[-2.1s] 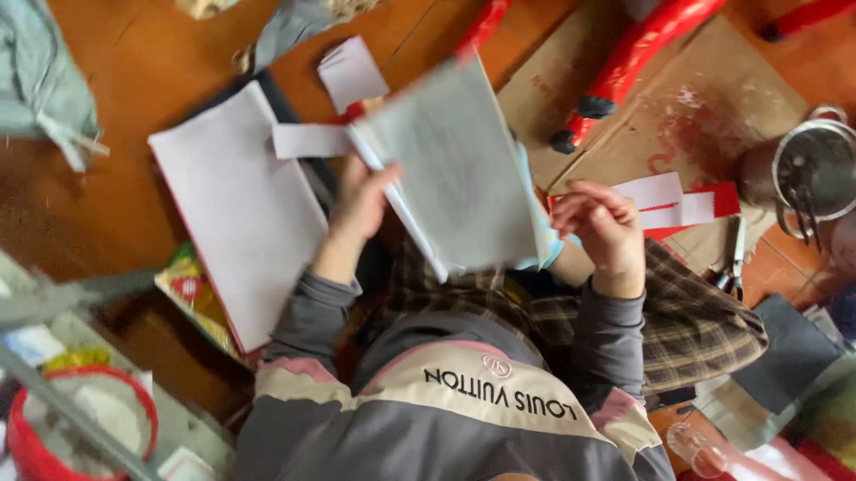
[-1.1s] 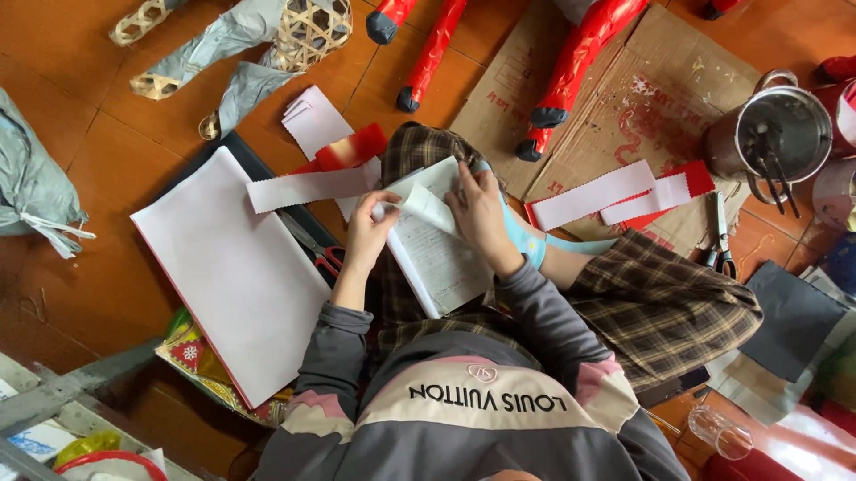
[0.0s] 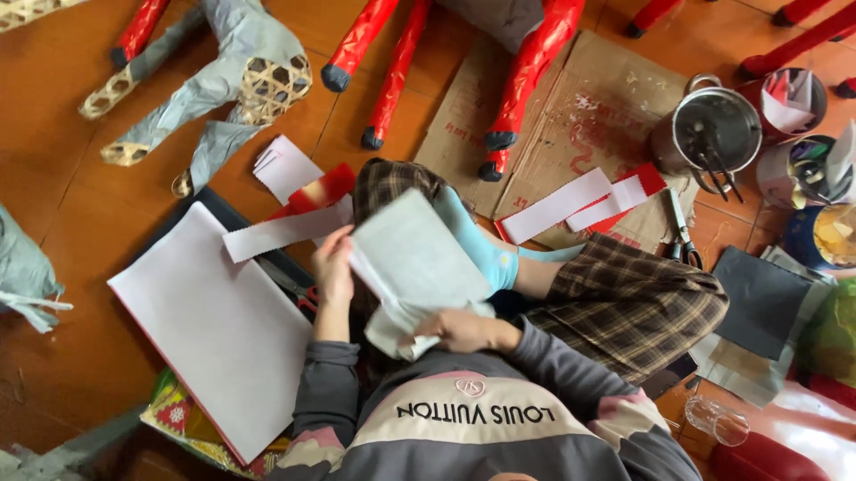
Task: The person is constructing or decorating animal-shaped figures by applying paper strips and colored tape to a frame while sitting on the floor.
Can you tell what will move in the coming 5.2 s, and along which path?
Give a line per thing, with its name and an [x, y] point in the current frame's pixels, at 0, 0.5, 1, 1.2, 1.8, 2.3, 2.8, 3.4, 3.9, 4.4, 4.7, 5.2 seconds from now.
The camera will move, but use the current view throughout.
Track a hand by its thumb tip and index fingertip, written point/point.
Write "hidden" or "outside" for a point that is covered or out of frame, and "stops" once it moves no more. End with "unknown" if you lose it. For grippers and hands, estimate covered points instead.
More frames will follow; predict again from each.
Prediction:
grey-green notebook: [417, 254] [301, 327] [291, 310] stops
thin grey notebook page: [408, 330] [529, 283] [539, 246] [539, 241] [552, 252] [558, 274] [566, 269] [573, 234] [557, 238] [565, 262] [564, 297] [568, 280]
left hand: [353, 238]/[352, 224] [290, 237]/[270, 231] [436, 159]/[442, 145] [436, 158]/[443, 146] [539, 191]/[543, 162] [581, 235]/[579, 224] [572, 239]/[575, 224] [530, 189]/[538, 184] [558, 221]/[573, 228] [571, 237]/[577, 224] [597, 242]/[603, 242] [574, 256]/[564, 258]
right hand: [421, 348]/[410, 352] [533, 263]/[542, 272] [551, 216]/[551, 222] [549, 213]/[550, 219] [562, 225]/[564, 222] [584, 220]/[583, 221] [620, 212]/[612, 224] [696, 230]/[678, 236] [552, 240]/[566, 220] [564, 233]/[568, 243] [588, 208]/[575, 228] [616, 205]/[613, 229]

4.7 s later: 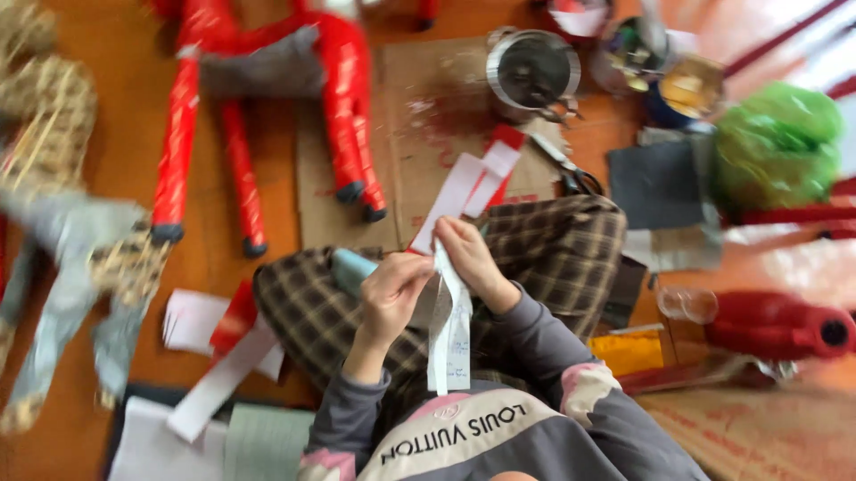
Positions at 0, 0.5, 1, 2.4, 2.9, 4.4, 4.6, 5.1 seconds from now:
thin grey notebook page: [449, 321] [454, 296] [519, 272] [389, 261] [418, 228] [371, 255] [365, 277] [324, 277]
left hand: [436, 267]/[437, 266] [422, 291]/[420, 294] [279, 253]/[274, 246] [374, 243]/[355, 225] [399, 249]/[387, 220] [380, 259]/[361, 235] [370, 274]/[358, 250] [325, 280]/[316, 263]
right hand: [436, 223]/[437, 245] [468, 197]/[479, 218] [525, 181]/[533, 205] [396, 271]/[386, 248] [418, 239]/[410, 230] [372, 257]/[369, 238] [374, 269]/[364, 266] [349, 253]/[314, 244]

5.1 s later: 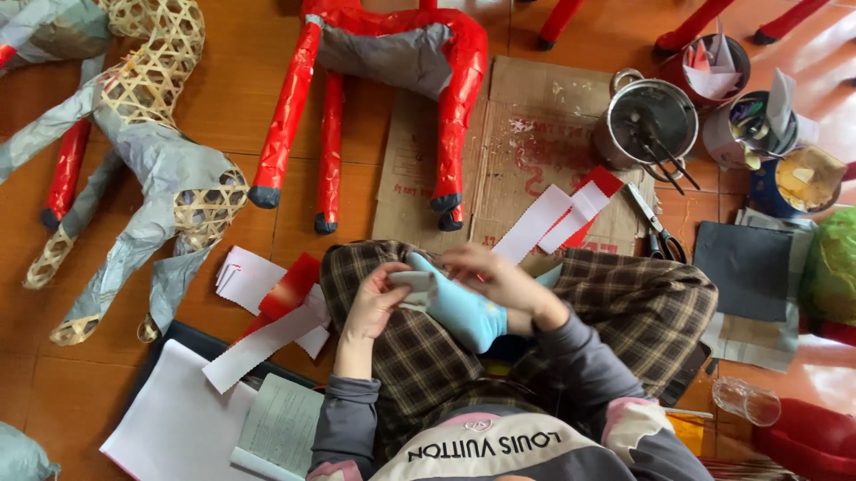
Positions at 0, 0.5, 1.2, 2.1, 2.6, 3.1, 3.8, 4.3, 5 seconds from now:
thin grey notebook page: [412, 285] [393, 261] [382, 254] [486, 214] hidden hidden hidden hidden hidden
red paper horse with grey belly: [381, 51] [381, 51] [413, 131] [426, 160] [425, 174] [340, 73] [396, 26] stops
short red-and-white paper strip: [572, 218] [572, 218] [572, 218] [572, 218] [572, 218] [572, 218] [574, 218] [582, 214] [590, 232]
left hand: [413, 289]/[407, 269] [379, 269]/[382, 260] [370, 277]/[369, 265] [478, 223]/[479, 219] [449, 233]/[452, 226] [404, 247]/[407, 242] [504, 258]/[510, 252] [517, 277]/[516, 260] [533, 259]/[522, 212]
right hand: [464, 278]/[435, 261] [446, 184]/[419, 146] [570, 247]/[584, 213] [570, 268]/[579, 238] [567, 269]/[571, 238] [403, 163]/[415, 108] [599, 209]/[605, 202] [601, 204]/[613, 194] [609, 212]/[603, 201]

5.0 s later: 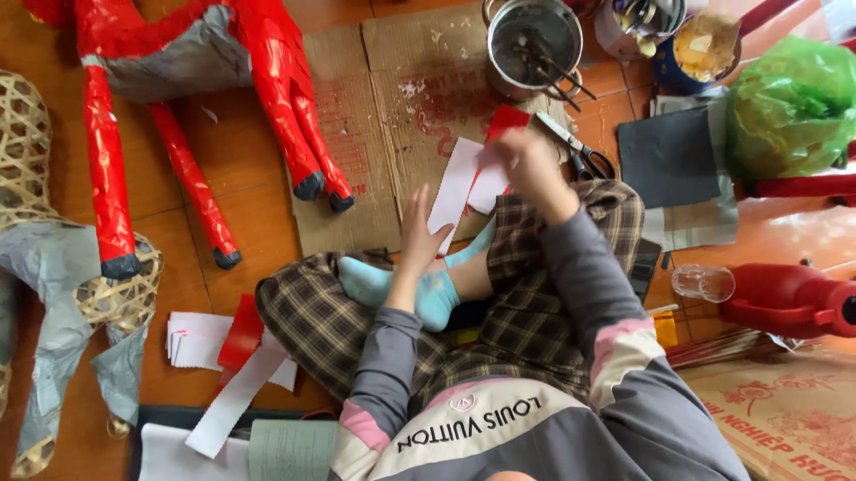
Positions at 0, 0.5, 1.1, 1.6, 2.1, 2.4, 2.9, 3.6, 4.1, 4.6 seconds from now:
short red-and-white paper strip: [488, 184] [420, 194] [419, 188] stops
thin glue brush: [555, 86] [534, 66] [507, 88] [491, 99] [432, 162] [452, 209] [466, 210] [454, 173] [445, 159] [441, 156]
left hand: [452, 226]/[425, 183] [426, 212]/[422, 209] [425, 210]/[419, 204] [427, 198]/[424, 195] [419, 215]/[413, 214] [400, 219]/[396, 213] [421, 220]/[399, 219] stops
right hand: [498, 159]/[488, 150] [530, 90]/[529, 91] [511, 127]/[515, 111] [514, 114]/[505, 117] [465, 170]/[458, 166] [483, 195]/[481, 192] [497, 197]/[495, 193] [485, 173]/[487, 175] [474, 162]/[474, 164] [472, 163]/[473, 166]

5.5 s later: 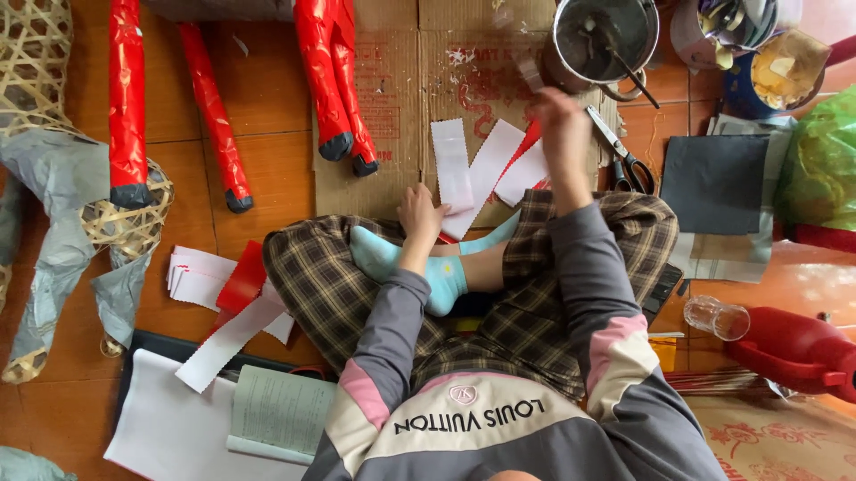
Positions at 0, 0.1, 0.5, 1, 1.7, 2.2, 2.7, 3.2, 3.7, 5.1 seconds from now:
red paper horse with grey belly: [227, 13] [227, 13] [227, 13] [227, 13] [198, 21] [141, 62] [125, 90] [125, 61] [133, 66] [140, 74]
short red-and-white paper strip: [452, 164] [453, 165] [454, 167] [459, 196] [469, 217] [470, 268] [173, 233] [116, 165] [131, 150] [111, 155]
thin glue brush: [532, 77] [590, 60] [595, 84] stops
left hand: [449, 207]/[428, 199] [452, 203]/[432, 200] [458, 197]/[453, 202] [439, 201]/[439, 211] [244, 126]/[201, 89] [211, 303]/[187, 234] [204, 323]/[190, 263] [133, 219]/[90, 165] [139, 147]/[63, 104] [152, 175]/outside
right hand: [538, 109]/[536, 94] [583, 95]/[575, 89] [479, 219]/[452, 179] [463, 206]/[463, 204] [496, 199]/[494, 201] [475, 258]/[479, 254] [126, 160]/[141, 158] [121, 92]/[132, 84] [130, 86]/[114, 47] [203, 171]/[140, 119]

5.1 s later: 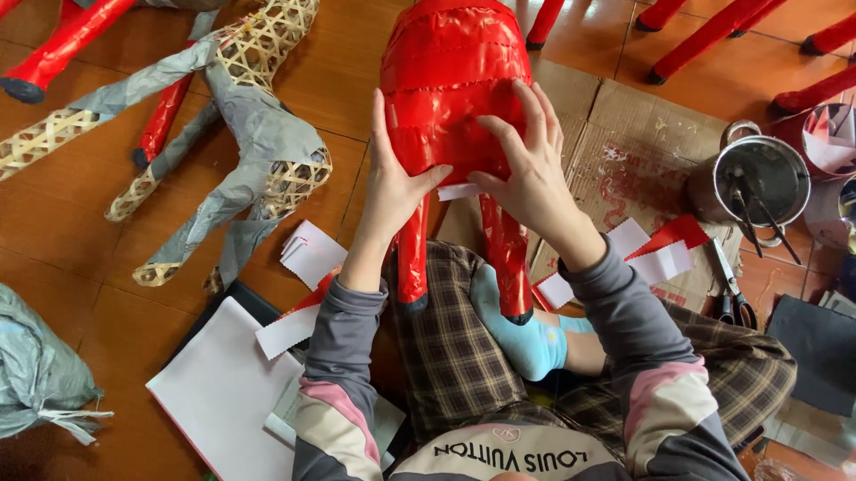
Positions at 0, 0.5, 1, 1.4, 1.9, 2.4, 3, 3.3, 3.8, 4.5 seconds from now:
red paper horse with grey belly: [455, 87] [458, 86] [457, 77] [455, 75] [422, 27] [441, 59] [486, 82] [491, 76] [482, 91] [497, 71]
short red-and-white paper strip: [455, 140] [461, 135] [463, 125] [461, 120] [494, 121] stops
left hand: [449, 164]/[377, 93] [446, 159]/[383, 91] [446, 153]/[375, 83] [439, 165]/[381, 122] [416, 121]/[368, 87] [427, 146]/[382, 112] [450, 165]/[415, 99] [474, 139]/[480, 84] [510, 152]/[513, 98] [438, 223]/[413, 203]
right hand: [475, 174]/[480, 123] [537, 152]/[534, 137] [447, 161]/[439, 145] [456, 137]/[442, 126] [433, 124]/[425, 129] [465, 158]/[448, 151] [551, 175]/[505, 170] [562, 227]/[501, 235] [550, 237]/[511, 241] [424, 312]/[436, 252]

